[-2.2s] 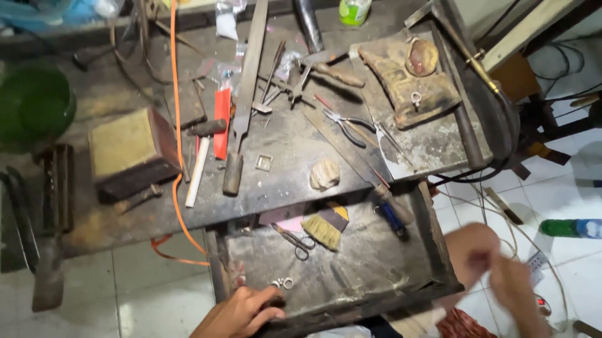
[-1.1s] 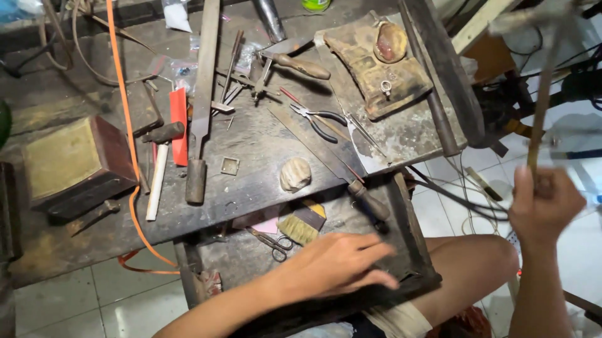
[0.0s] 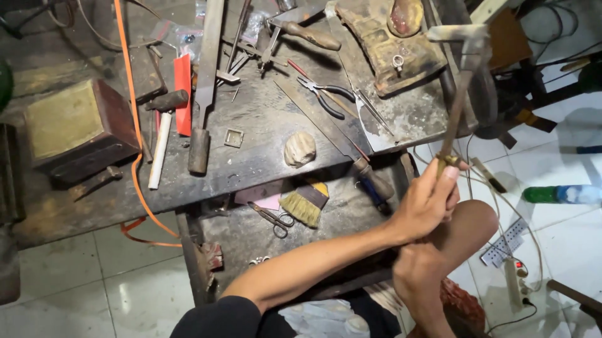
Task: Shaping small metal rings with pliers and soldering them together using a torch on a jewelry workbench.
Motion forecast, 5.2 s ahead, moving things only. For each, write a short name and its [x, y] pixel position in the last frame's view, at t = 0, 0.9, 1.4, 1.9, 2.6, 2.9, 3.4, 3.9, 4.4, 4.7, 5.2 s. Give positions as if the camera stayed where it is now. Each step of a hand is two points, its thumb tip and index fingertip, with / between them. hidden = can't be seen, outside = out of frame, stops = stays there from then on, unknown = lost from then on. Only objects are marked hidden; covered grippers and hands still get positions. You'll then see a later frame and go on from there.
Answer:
brass gas torch: [455, 122] [460, 140] [447, 138] [436, 140] [441, 144] [452, 146] [455, 147] [454, 148] [447, 142] [439, 144] [448, 146]
blue lighter: [373, 192] [365, 188] [362, 247] [531, 206] [426, 94] [429, 90] [431, 94] [431, 94] [426, 149] [425, 167] [441, 111]
left hand: [453, 171]/[467, 170] [445, 192]/[429, 159] [443, 194]/[442, 173] [436, 197]/[437, 179] [442, 204]/[442, 186] [451, 206]/[451, 187] [452, 206]/[454, 187] [451, 208]/[451, 192] [445, 203]/[445, 187] [441, 200]/[440, 185] [447, 206]/[449, 186]
right hand: [409, 249]/[404, 256] [358, 213]/[364, 193] [302, 284]/[306, 250] [539, 224]/[522, 207] [413, 91]/[421, 91] [414, 88]/[425, 89] [419, 88]/[423, 77] [417, 89]/[420, 83] [416, 152]/[424, 144] [423, 175]/[419, 162] [433, 100]/[436, 100]

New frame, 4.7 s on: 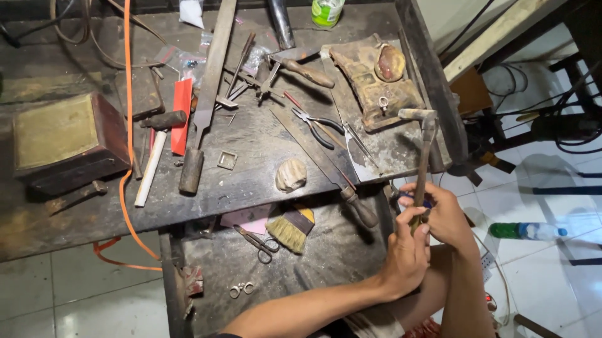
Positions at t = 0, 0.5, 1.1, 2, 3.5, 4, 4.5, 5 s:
blue lighter: [410, 197] [425, 147] [419, 151] [356, 211] stops
left hand: [424, 229]/[424, 214] [430, 235]/[432, 216] [429, 233]/[428, 218] [439, 227]/[423, 202] [322, 247]/[328, 229] [311, 233]/[307, 228] stops
right hand: [407, 205]/[404, 192] [418, 137]/[420, 137] [405, 151]/[414, 141] [435, 207]/[425, 200] [424, 204]/[431, 201] [422, 202]/[428, 199] stops

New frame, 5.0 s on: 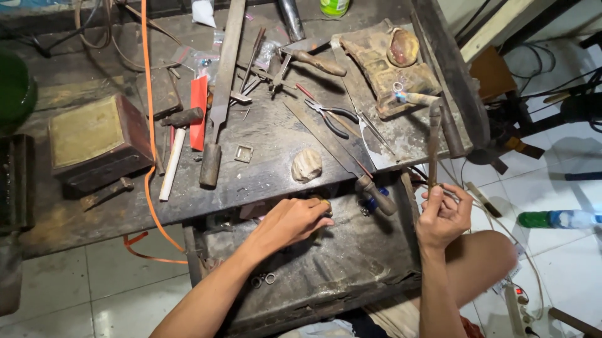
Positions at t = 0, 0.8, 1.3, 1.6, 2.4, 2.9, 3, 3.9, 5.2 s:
left hand: [328, 223]/[324, 213] [327, 222]/[330, 203] [328, 227]/[328, 212] [328, 228]/[327, 213] [312, 224]/[324, 210] [321, 223]/[326, 214] [320, 224]/[327, 214] [322, 222]/[324, 212] [317, 218]/[319, 213]

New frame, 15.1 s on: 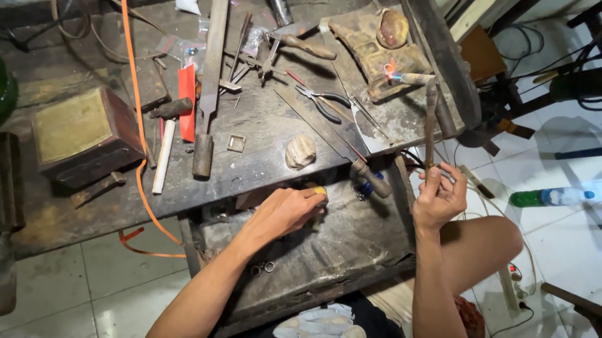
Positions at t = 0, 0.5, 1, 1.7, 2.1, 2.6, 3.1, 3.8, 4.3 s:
brass gas torch: [429, 141] [429, 143] [428, 142] [426, 140] [426, 137] [424, 137] [424, 137] [465, 29] outside
right hand: [437, 167]/[443, 164] [437, 168]/[443, 165] [436, 168]/[442, 164] [434, 166]/[441, 162] [434, 163]/[439, 160] [434, 164]/[439, 161] [433, 163]/[439, 161] [491, 54]/[482, 67] [445, 20]/[450, 22]

